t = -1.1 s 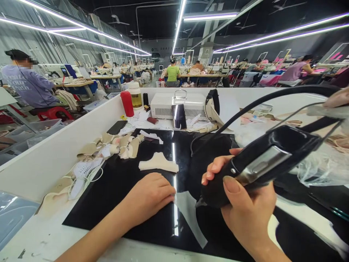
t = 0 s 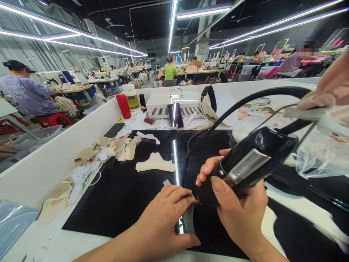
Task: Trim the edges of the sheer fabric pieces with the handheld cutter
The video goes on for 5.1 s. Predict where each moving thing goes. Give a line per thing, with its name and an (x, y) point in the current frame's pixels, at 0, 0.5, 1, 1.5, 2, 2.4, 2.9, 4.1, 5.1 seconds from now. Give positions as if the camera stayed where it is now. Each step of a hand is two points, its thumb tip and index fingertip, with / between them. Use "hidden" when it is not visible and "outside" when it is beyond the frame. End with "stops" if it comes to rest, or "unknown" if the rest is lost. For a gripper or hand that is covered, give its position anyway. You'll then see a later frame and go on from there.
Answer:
sheer fabric piece: (188, 216) (189, 215) (190, 216) (190, 215) (191, 212) (191, 212) (192, 211) (193, 212) (192, 217)
left hand: (201, 250)/(199, 202) (202, 248)/(199, 201) (203, 250)/(199, 200) (203, 249)/(200, 202) (198, 239)/(198, 201) (173, 199)/(183, 206) (175, 216)/(189, 224) (187, 240)/(199, 222) (188, 250)/(198, 226)
right hand: (213, 172)/(224, 159) (214, 181)/(224, 162) (214, 184)/(226, 163) (226, 200)/(231, 174) (229, 197)/(234, 173) (244, 199)/(247, 172) (249, 190)/(254, 165) (222, 185)/(231, 164) (218, 202)/(225, 175)

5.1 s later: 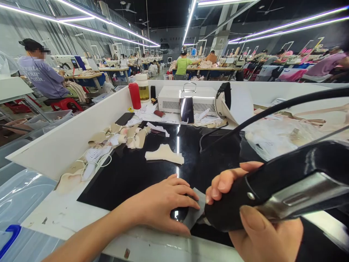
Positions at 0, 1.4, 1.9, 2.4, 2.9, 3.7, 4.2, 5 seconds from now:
black handheld cutter: (284, 186) (328, 171) (308, 168) (293, 148) stops
sheer fabric piece: (196, 207) (203, 205) (198, 204) (193, 203) (183, 192) (163, 152) stops
left hand: (190, 235)/(203, 215) (195, 241)/(209, 211) (190, 207)/(199, 190) (183, 196)/(189, 195) (181, 181)/(181, 182) (160, 146)/(164, 139) (158, 150)/(164, 143) (184, 176)/(192, 175)
right hand: (237, 192)/(245, 169) (269, 171)/(289, 156) (262, 169)/(277, 153) (215, 197)/(207, 192) (188, 176)/(188, 182) (167, 149)/(168, 150) (168, 153)/(166, 153) (272, 233)/(264, 228)

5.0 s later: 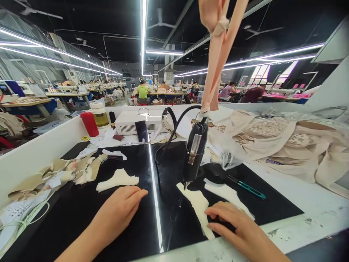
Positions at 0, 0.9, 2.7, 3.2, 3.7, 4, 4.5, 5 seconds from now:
sheer fabric piece: (197, 204) (199, 204) (152, 239) (147, 232) (150, 247) (153, 255) (148, 224) (146, 230)
left hand: (138, 198)/(147, 194) (198, 241)/(197, 220) (159, 217)/(153, 220) (148, 213)/(139, 218) (150, 229)/(145, 233) (156, 242)/(154, 246) (136, 211)/(141, 212) (140, 226)/(130, 240)
right hand: (209, 221)/(206, 219) (209, 200)/(206, 206) unknown

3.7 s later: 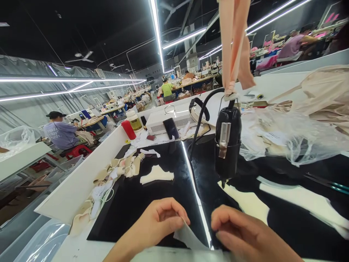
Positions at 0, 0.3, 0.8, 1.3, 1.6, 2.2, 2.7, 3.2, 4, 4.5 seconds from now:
sheer fabric piece: (191, 239) (193, 246) (189, 219) (188, 224) (187, 223) (192, 214) stops
sheer fabric piece: (303, 199) (303, 199) (303, 199) (303, 199) (303, 199) (303, 199) (283, 192) (282, 192) (316, 195) (305, 198)
sheer fabric piece: hidden hidden hidden hidden hidden hidden hidden hidden (320, 198) (309, 202)
left hand: (188, 222)/(185, 225) (195, 236)/(194, 239) (175, 204)/(179, 205) (181, 218)/(173, 228) (181, 218)/(181, 224) (182, 219)/(185, 208) (181, 219)/(187, 210) (183, 219)/(187, 209) (183, 219)/(190, 209) (182, 218)/(187, 206)
right hand: (214, 231)/(215, 235) (198, 221)/(191, 221) (202, 213)/(199, 223) (208, 215)/(203, 222) (206, 213)/(204, 224) (279, 195)/(278, 190) (284, 194)/(280, 195) (288, 190)/(287, 199) (327, 179)/(325, 183) (303, 190)/(307, 198)

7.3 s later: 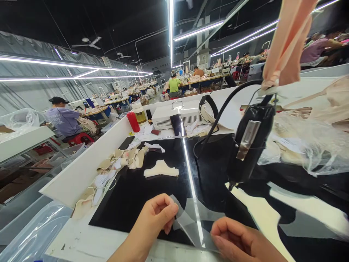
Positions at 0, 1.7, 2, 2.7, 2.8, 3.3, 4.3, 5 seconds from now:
sheer fabric piece: (191, 226) (194, 236) (195, 238) (199, 213) (199, 213) (198, 213) stops
left hand: (182, 201)/(169, 216) (187, 220)/(185, 214) (204, 228)/(195, 232) (192, 205)/(193, 210) (191, 204)/(194, 211) (189, 208)/(193, 199) (190, 211)/(193, 200) (184, 200)/(188, 195)

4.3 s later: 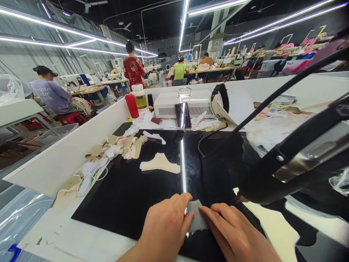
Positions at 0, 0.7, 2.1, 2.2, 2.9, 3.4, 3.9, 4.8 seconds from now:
black handheld cutter: (300, 154) (300, 154) (300, 154) (300, 154) (268, 162) (272, 162) (265, 163) (248, 162)
sheer fabric piece: (196, 217) (195, 216) (210, 222) (214, 227) (218, 231) (217, 230) (216, 230) (214, 228)
sheer fabric piece: (196, 215) (194, 215) (209, 221) (214, 226) (217, 230) (216, 230) (215, 229) (213, 227)
left hand: (187, 211)/(191, 200) (184, 202)/(188, 195) (224, 250)/(205, 223) (227, 257)/(206, 227) (227, 256)/(207, 228) (226, 255)/(208, 228) (225, 255)/(207, 229) (226, 258)/(208, 229)

